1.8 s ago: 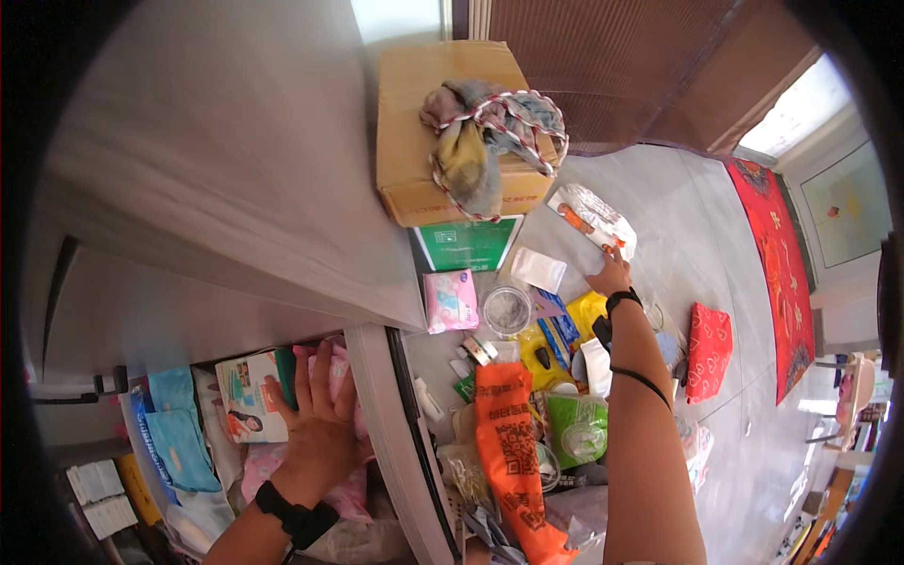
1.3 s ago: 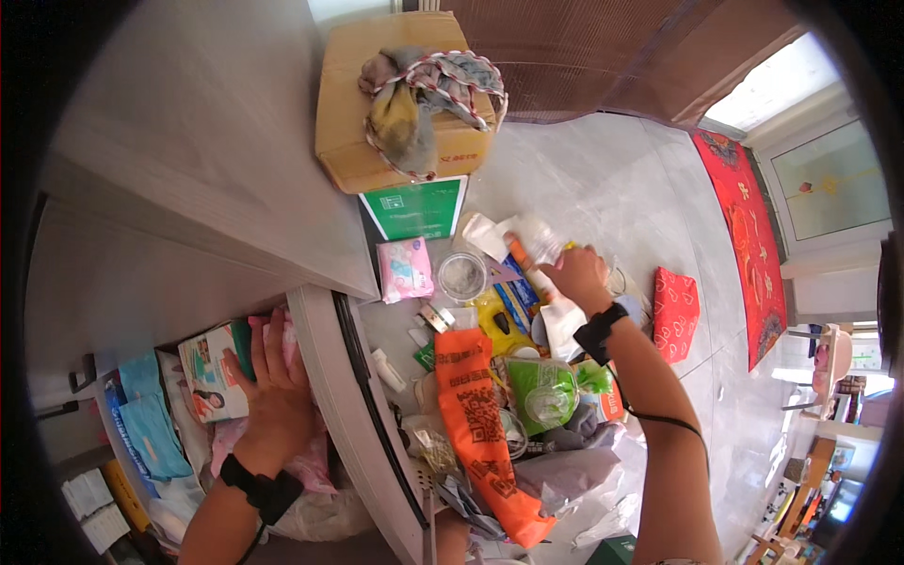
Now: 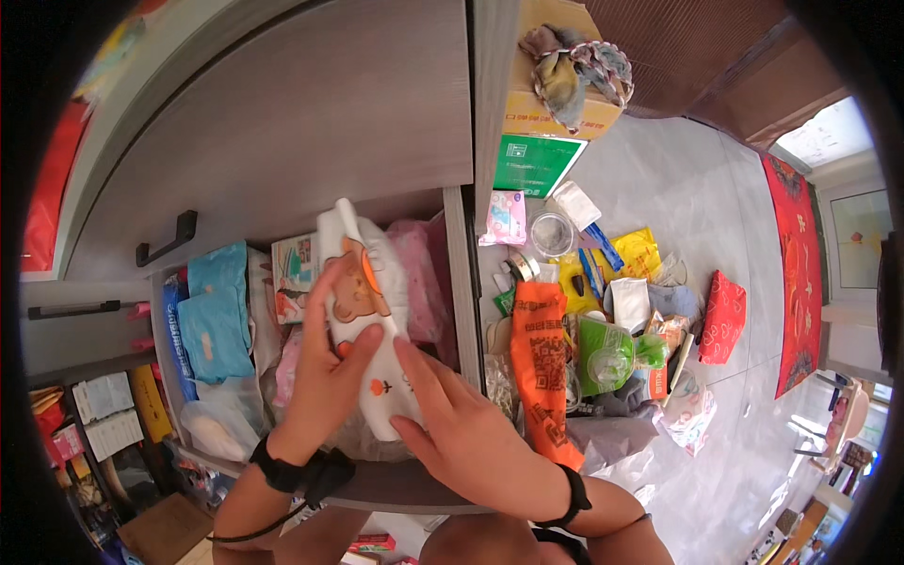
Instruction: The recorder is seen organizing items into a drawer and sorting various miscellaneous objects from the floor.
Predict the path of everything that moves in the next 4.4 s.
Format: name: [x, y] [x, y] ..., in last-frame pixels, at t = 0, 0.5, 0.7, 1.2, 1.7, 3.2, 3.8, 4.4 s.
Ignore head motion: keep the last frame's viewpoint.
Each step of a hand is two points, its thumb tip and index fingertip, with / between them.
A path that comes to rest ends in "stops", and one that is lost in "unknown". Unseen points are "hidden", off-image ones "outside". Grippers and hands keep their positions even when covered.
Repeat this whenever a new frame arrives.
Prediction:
white bear-print bag: [367, 318] [375, 307] [380, 304] [369, 307] stops
blue packet: [600, 250] [600, 250] [600, 250] [610, 242] [456, 393] hidden hidden hidden
orange bag with QR code: [544, 370] [544, 370] [544, 370] [544, 370] [544, 370] [639, 403] [637, 389] [637, 389]
left hand: [374, 328]/[337, 262] [398, 339]/[363, 259] [406, 344]/[374, 258] [382, 344]/[359, 263] [382, 431]/[415, 354] [441, 356]/[443, 321] [458, 361]/[463, 349] [448, 368]/[446, 314]
right hand: [403, 415]/[416, 334] [589, 296]/[596, 281] [603, 270]/[629, 241] [608, 265]/[620, 265] [485, 462]/[497, 399] [643, 407]/[666, 379] [540, 306]/[549, 286] [510, 240]/[514, 241]

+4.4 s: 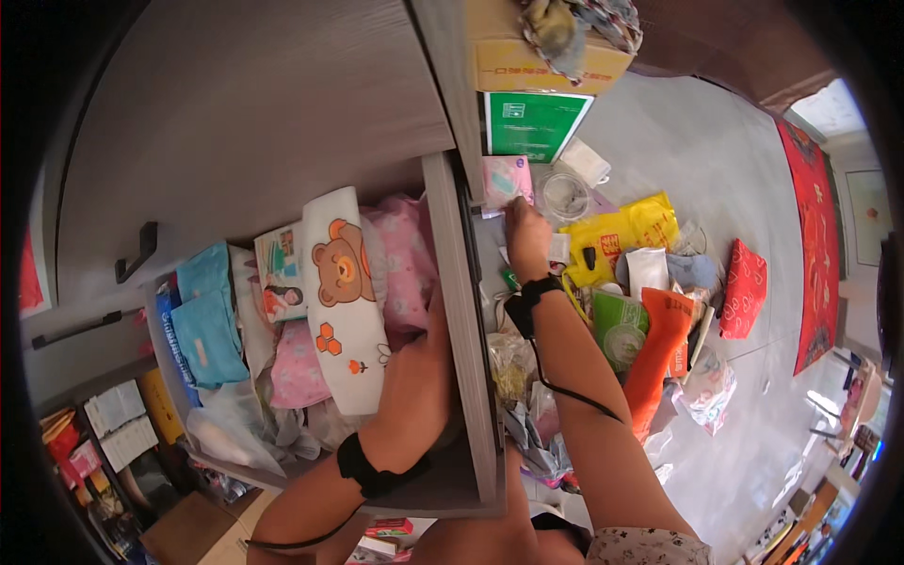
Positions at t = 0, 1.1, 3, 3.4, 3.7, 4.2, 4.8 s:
small pink pad pack: [507, 182] [232, 308] [260, 280] stops
small white packet: [585, 161] [585, 161] [428, 373] [418, 358] [410, 348] [446, 356] hidden
round clear plastic container: [562, 195] [562, 195] [545, 208] [569, 337] [570, 341] [584, 342] [358, 433]
left hand: [445, 359]/[436, 300] [209, 334]/[207, 304] [428, 413]/[436, 378] [439, 413]/[451, 369] [432, 406]/[444, 373] [471, 428]/[472, 398] [351, 461]/[305, 404]
right hand: [508, 209]/[512, 209] [595, 169]/[596, 161] [553, 220]/[581, 208] [588, 338]/[597, 318] [591, 350]/[592, 337] [600, 364]/[583, 342] [446, 550]/[440, 440]

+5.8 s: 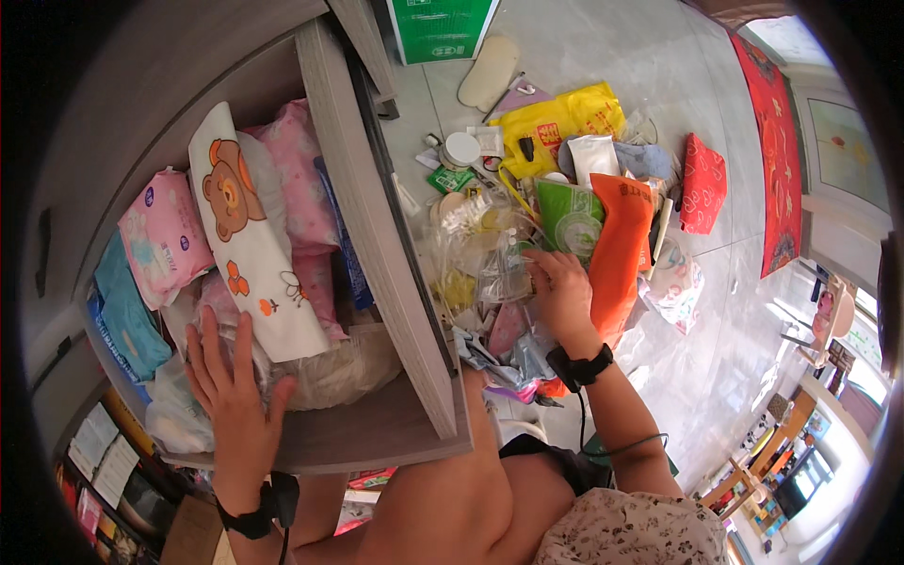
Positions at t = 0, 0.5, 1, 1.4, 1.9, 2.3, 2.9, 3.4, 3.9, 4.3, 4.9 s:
clear plastic bag with handles: [484, 251] [535, 207] [507, 424] outside outside [390, 554] [381, 544] outside outside outside [363, 560]
left hand: [281, 379]/[237, 320] [283, 395]/[204, 322] outside unknown
right hand: [532, 268]/[530, 259] [592, 265]/[588, 249] [640, 412]/[633, 392] outside outside outside/[509, 556] outside/[436, 557] outside outside outside outside

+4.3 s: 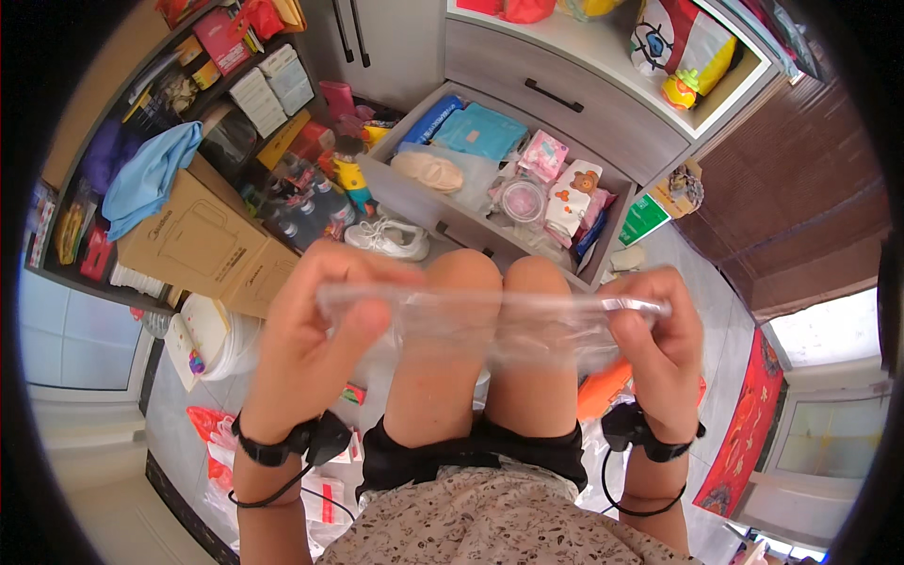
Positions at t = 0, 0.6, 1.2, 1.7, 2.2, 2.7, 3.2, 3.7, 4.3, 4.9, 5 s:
clear plastic bag with handles: [487, 325] [456, 312] [451, 301] [434, 235] [447, 255] [409, 190] [567, 192] [561, 223] [554, 226] [560, 231] [558, 232]
left hand: [396, 297]/[381, 272] [417, 301]/[415, 288] [412, 329]/[393, 285] [400, 288]/[363, 264] [407, 310]/[372, 285] [366, 230]/[349, 219] [530, 173]/[523, 167] [521, 210]/[504, 221] [529, 227]/[535, 215] [532, 242]/[543, 225] [535, 241]/[543, 226]
right hand: [595, 315]/[613, 295] [522, 280]/[525, 276] [514, 314]/[508, 298] [517, 337]/[486, 309] [524, 313]/[500, 301] [596, 314]/[592, 303] [603, 298]/[625, 276] [581, 257]/[580, 246] [571, 251]/[585, 236] [569, 212]/[578, 228] [571, 212]/[573, 227]

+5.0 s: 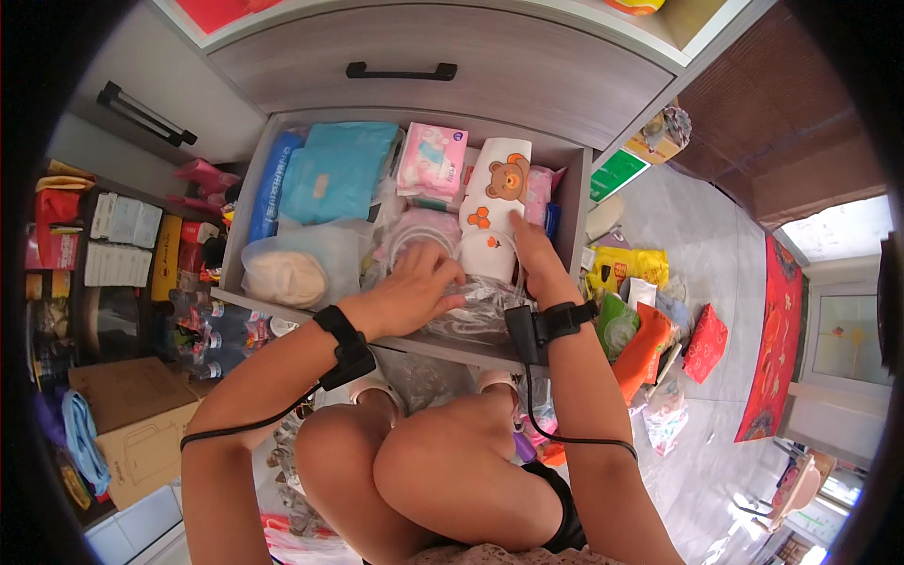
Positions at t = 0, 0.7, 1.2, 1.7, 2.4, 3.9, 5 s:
white bear-print bag: [494, 208] [529, 184] [489, 225] [485, 202] [479, 249] stops
orange bag with QR code: [640, 356] [640, 356] [640, 356] [640, 356] [626, 394] [536, 426] [536, 426]
green plastic bag: [617, 325] [617, 325] [617, 325] [617, 325] [617, 325] [681, 303] [642, 330]
left hand: [453, 305]/[457, 280] [453, 305]/[458, 280] [451, 299]/[453, 249] [456, 291]/[474, 243] [393, 378]/[413, 313] [529, 225]/[548, 204] [496, 192]/[516, 171]
right hand: [496, 219]/[509, 228] [551, 210]/[553, 198] [498, 243]/[517, 209] [484, 236]/[497, 204] [613, 423]/[618, 403] [717, 328]/[691, 294] [673, 345]/[649, 322]

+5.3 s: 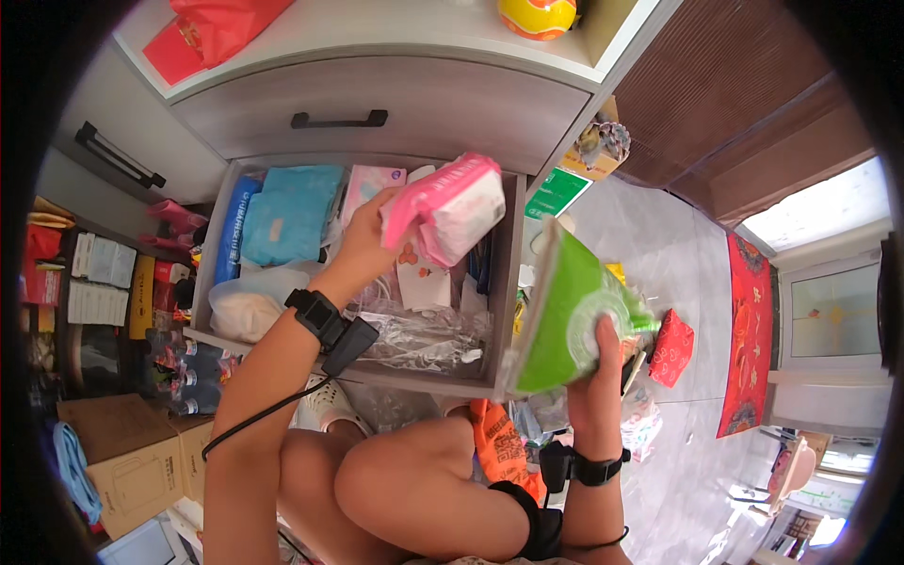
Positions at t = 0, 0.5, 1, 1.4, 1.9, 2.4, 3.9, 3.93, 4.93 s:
green plastic bag: [576, 314] [502, 223] [479, 211] [487, 217] [482, 216] stops
pink and white wipes pack: [446, 208] [413, 211] [408, 210] [418, 211] [481, 230] [456, 259] [451, 309] [448, 307] [440, 299]
left hand: [419, 232]/[421, 198] [395, 237]/[389, 214] [397, 235]/[383, 213] [409, 236]/[392, 212] [478, 276]/[466, 246] [441, 305]/[443, 252] [405, 332]/[428, 252] [404, 331]/[428, 252] [356, 357]/[371, 328]
right hand: [606, 323]/[590, 304] [472, 220]/[533, 224] [456, 237]/[493, 215] [462, 234]/[497, 225] [480, 232]/[522, 192] [450, 271]/[475, 217] [430, 312]/[446, 255] [430, 311]/[444, 252] [501, 443]/[525, 408]

